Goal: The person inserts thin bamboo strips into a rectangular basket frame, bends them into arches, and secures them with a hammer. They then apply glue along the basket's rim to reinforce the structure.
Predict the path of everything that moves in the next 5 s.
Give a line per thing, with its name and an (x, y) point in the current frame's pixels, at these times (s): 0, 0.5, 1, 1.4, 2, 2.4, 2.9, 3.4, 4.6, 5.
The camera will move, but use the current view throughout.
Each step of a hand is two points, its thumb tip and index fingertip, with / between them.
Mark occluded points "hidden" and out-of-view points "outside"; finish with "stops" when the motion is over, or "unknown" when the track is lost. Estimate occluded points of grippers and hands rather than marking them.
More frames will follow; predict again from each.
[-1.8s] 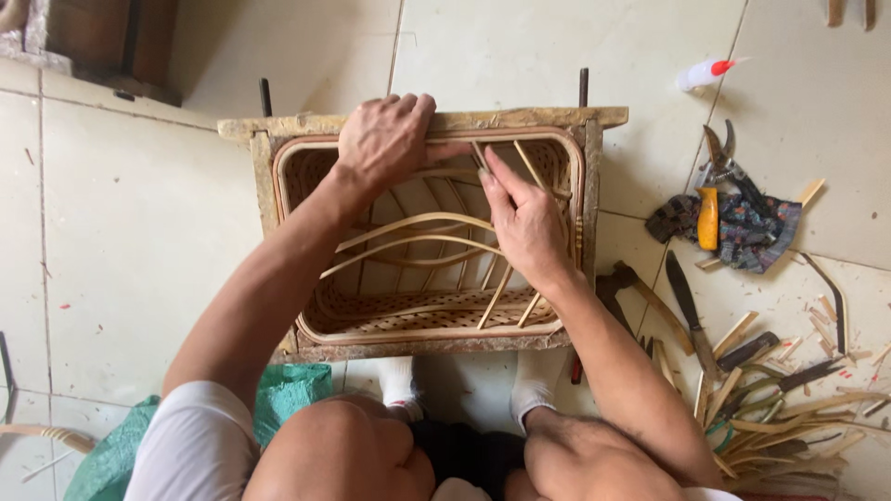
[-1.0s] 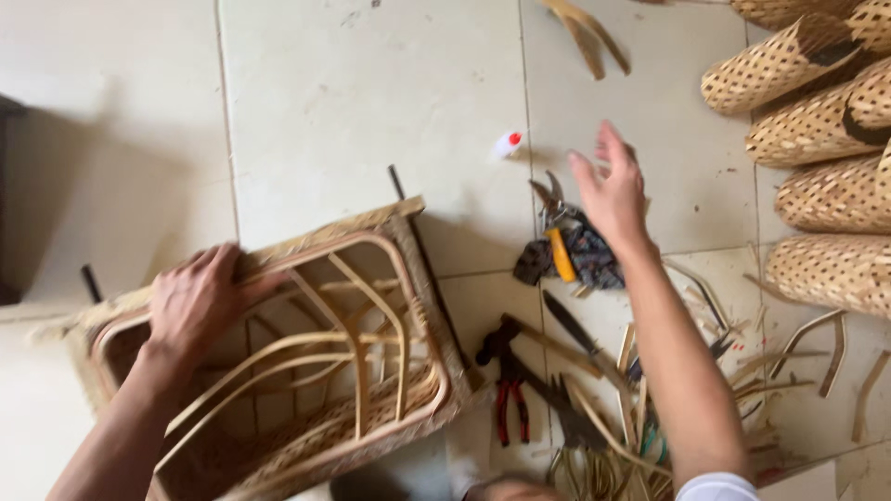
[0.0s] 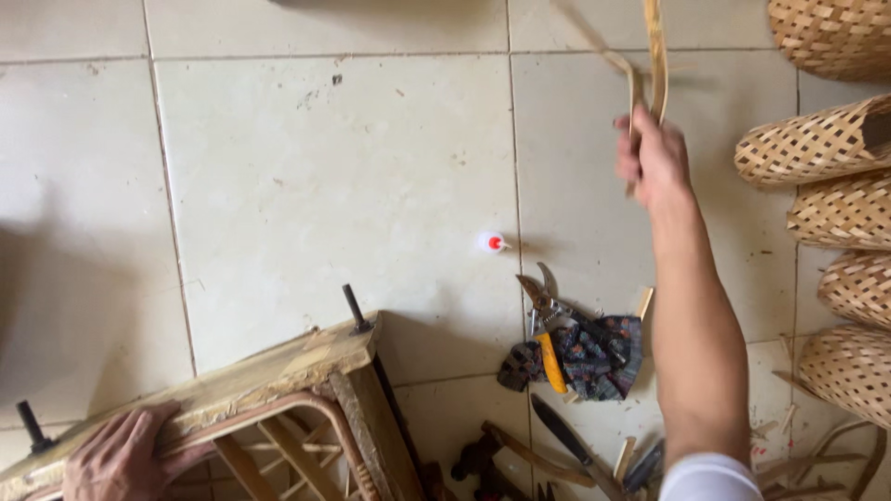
woven basket in wooden frame: (237, 445) outside outside outside outside outside outside outside (244, 482) (236, 494)
thin curved bamboo strip: (657, 63) (626, 390) outside outside outside outside outside stops
thin curved bamboo strip: (626, 72) (530, 353) (530, 353) (530, 353) (530, 353) (530, 353) (530, 353) (609, 305) outside outside
thin curved bamboo strip: (607, 53) (506, 274) stops
left hand: (211, 438)/(172, 411) (211, 455)/(161, 396) outside outside outside/(148, 496) (185, 425)/(172, 374) (152, 461)/(139, 433) outside (142, 456)/(128, 419) (90, 460)/(110, 428)
right hand: (640, 104)/(621, 125) (623, 418)/(618, 381) outside (165, 490)/(161, 441) (203, 463)/(197, 422) (197, 466)/(199, 434) (352, 380)/(349, 368) (610, 267)/(610, 261) (167, 485)/(167, 444) outside

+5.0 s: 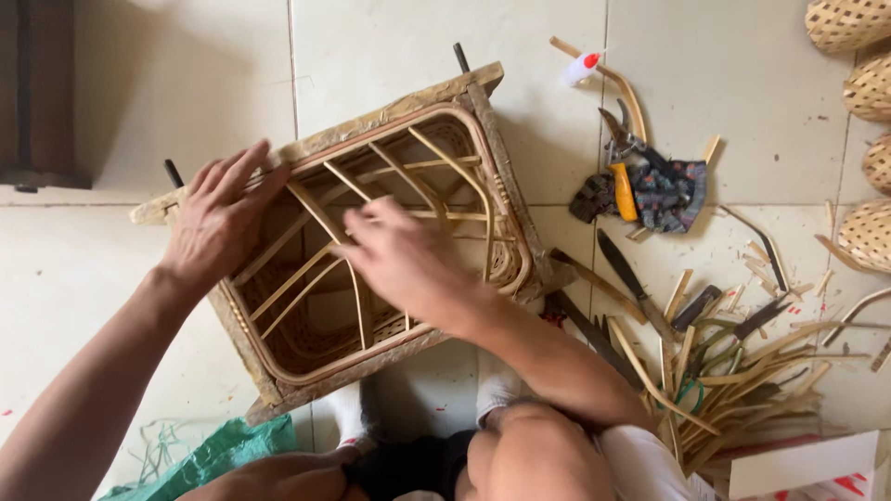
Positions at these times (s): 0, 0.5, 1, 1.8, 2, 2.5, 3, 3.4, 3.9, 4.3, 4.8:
woven basket in wooden frame: (369, 248) (369, 259) (361, 245) (343, 242) (362, 239) (368, 230) (350, 246) (349, 235) (314, 253) (336, 250) (340, 246)
thin curved bamboo strip: (348, 255) (309, 257) stops
thin curved bamboo strip: (622, 88) (614, 92) (478, 185) (287, 259) (301, 260) (302, 261) (281, 281) (266, 285) stops
hammer with dark wooden handle: (588, 331) (588, 331) (588, 331) (588, 331) (588, 331) (588, 331) (588, 331) (588, 331) (579, 357) (600, 343) (448, 410)
left hand: (255, 198)/(279, 165) (321, 414)/(306, 367) (313, 394)/(298, 357) (214, 286)/(185, 257) (228, 206)/(211, 165) (232, 201)/(250, 171) (227, 218)/(212, 183) (322, 418)/(332, 382) (299, 407)/(325, 374) (270, 403)/(299, 368) (275, 397)/(301, 367)
right hand: (344, 243)/(348, 223) (611, 95)/(615, 78) (396, 190)/(393, 134) (272, 257)/(252, 216) (277, 256)/(266, 216) (285, 256)/(274, 217) (260, 285)/(253, 233) (629, 242)/(627, 219) (535, 335)/(565, 315) (583, 335)/(593, 332) (442, 405)/(410, 367)

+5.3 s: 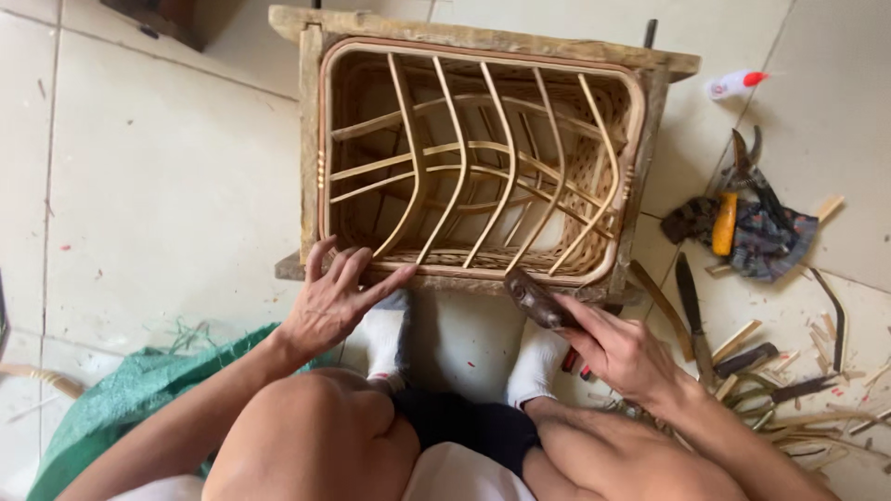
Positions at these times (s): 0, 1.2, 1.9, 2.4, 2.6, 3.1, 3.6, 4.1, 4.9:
woven basket in wooden frame: (476, 160) (424, 36) (466, 51) (463, 49) (473, 62) (470, 62) (468, 69) (466, 75) (455, 74)
hammer with dark wooden handle: (606, 348) (640, 169) (527, 237) (460, 215) (466, 247) (526, 210) (641, 241) (604, 325) (722, 103)
left hand: (357, 293)/(412, 272) (346, 139)/(311, 84) (398, 265)/(367, 201) (410, 268)/(366, 205) (408, 267)/(375, 208) (388, 269)/(360, 204) (404, 264)/(419, 228) (386, 272)/(433, 238) (391, 277)/(389, 244)
right hand: (568, 343)/(563, 301) (636, 115)/(637, 118) (481, 234)/(469, 194) (397, 217)/(377, 170) (406, 241)/(386, 193) (480, 199)/(466, 160) (615, 213)/(614, 183) (565, 310)/(563, 270) (709, 5)/(682, 19)

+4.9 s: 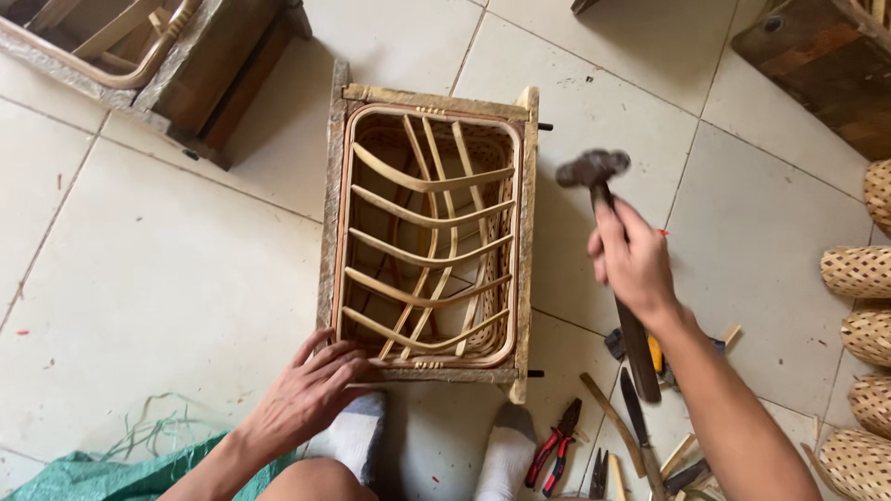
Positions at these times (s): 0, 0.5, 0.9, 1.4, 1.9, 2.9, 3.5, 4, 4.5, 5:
woven basket in wooden frame: (432, 237) (425, 236) (422, 245) (425, 239) (447, 237) (447, 237) (431, 258) stops
hammer with dark wooden handle: (622, 271) (541, 191) (506, 177) (421, 163) (588, 269) (571, 362) stops
glue bottle with red cap: (640, 238) (640, 238) (640, 238) (640, 238) (640, 238) (677, 215) (446, 134) (426, 131) (462, 139) (485, 138)
left hand: (361, 392)/(364, 361) (340, 300)/(330, 275) (343, 302)/(333, 277) (345, 301)/(330, 278) (302, 335)/(297, 313) (303, 244)/(294, 223) (360, 150)/(325, 120) stops
right hand: (602, 213)/(589, 216) (503, 135)/(491, 128) (452, 114)/(443, 115) (372, 130)/(361, 117) (565, 247)/(580, 217) (652, 206)/(663, 209) (453, 158)/(454, 120) (437, 148)/(436, 119) (468, 155)/(474, 128) (488, 158)/(494, 129)

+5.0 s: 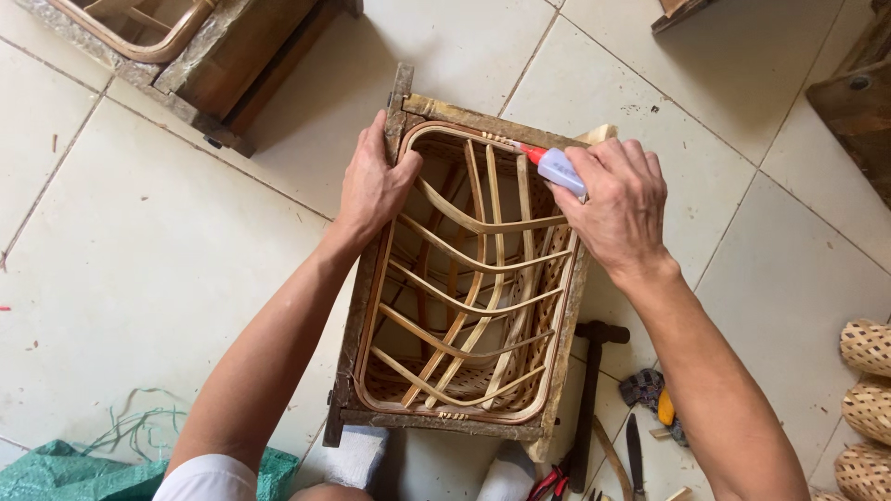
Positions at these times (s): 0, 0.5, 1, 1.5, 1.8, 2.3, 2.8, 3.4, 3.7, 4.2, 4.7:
woven basket in wooden frame: (471, 273) (468, 271) (463, 272) (460, 267) (457, 265) (455, 263) (456, 260) (457, 256) (463, 253) (460, 253) (460, 260)
glue bottle with red cap: (560, 170) (594, 183) (602, 189) (596, 268) (574, 272) (574, 282) (565, 326) (556, 381) (552, 411) (545, 446) (564, 445)
left hand: (411, 155)/(374, 108) (407, 155)/(375, 110) (408, 153)/(379, 108) (401, 147)/(390, 113) (403, 143)/(401, 110) (400, 144)/(397, 120) (400, 144)/(396, 120) (404, 139)/(399, 117) (408, 136)/(397, 116) (341, 338)/(320, 296) (362, 416)/(316, 353)
right hand: (552, 187)/(568, 158) (585, 198)/(603, 171) (599, 195)/(610, 176) (605, 260)/(587, 258) (594, 265)/(572, 271) (586, 276)/(567, 277) (578, 322)/(557, 319) (569, 382)/(550, 376) (568, 410)/(548, 402) (558, 442)/(538, 442) (561, 468)/(575, 429)

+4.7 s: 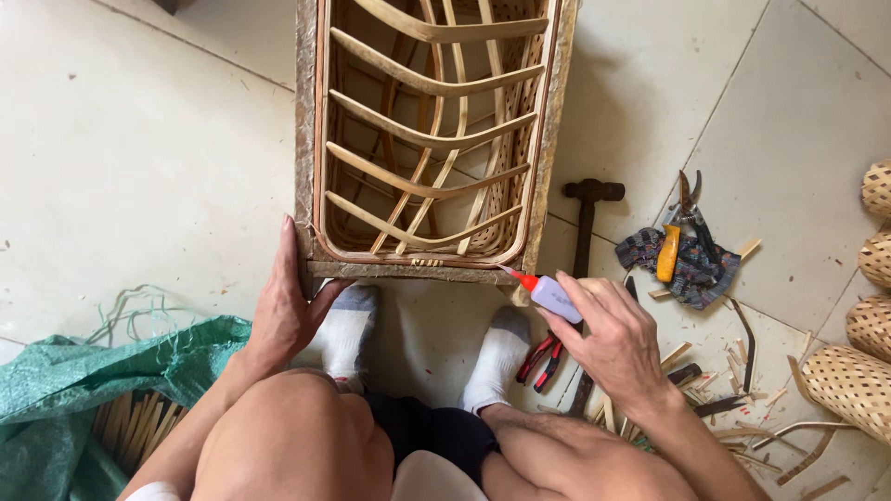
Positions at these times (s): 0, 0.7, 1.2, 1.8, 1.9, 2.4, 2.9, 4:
woven basket in wooden frame: (434, 109) (451, 109) (451, 110) (454, 102) (454, 99) (449, 93) (457, 105) (456, 94)
glue bottle with red cap: (554, 298) (536, 299) (501, 291) (457, 285) (451, 284) (420, 282) (398, 176) (353, 85)
left hand: (345, 285)/(284, 220) (354, 265)/(314, 207) (361, 271)/(313, 207) (366, 275)/(311, 210) (366, 275)/(310, 209) (365, 274)/(309, 210) (352, 257)/(316, 215) (352, 254)/(315, 213)
right hand: (550, 316)/(564, 277) (537, 314)/(545, 280) (502, 305)/(509, 272) (459, 300)/(462, 264) (451, 300)/(454, 263) (421, 294)/(424, 265) (415, 185)/(391, 152) (360, 66)/(345, 55)

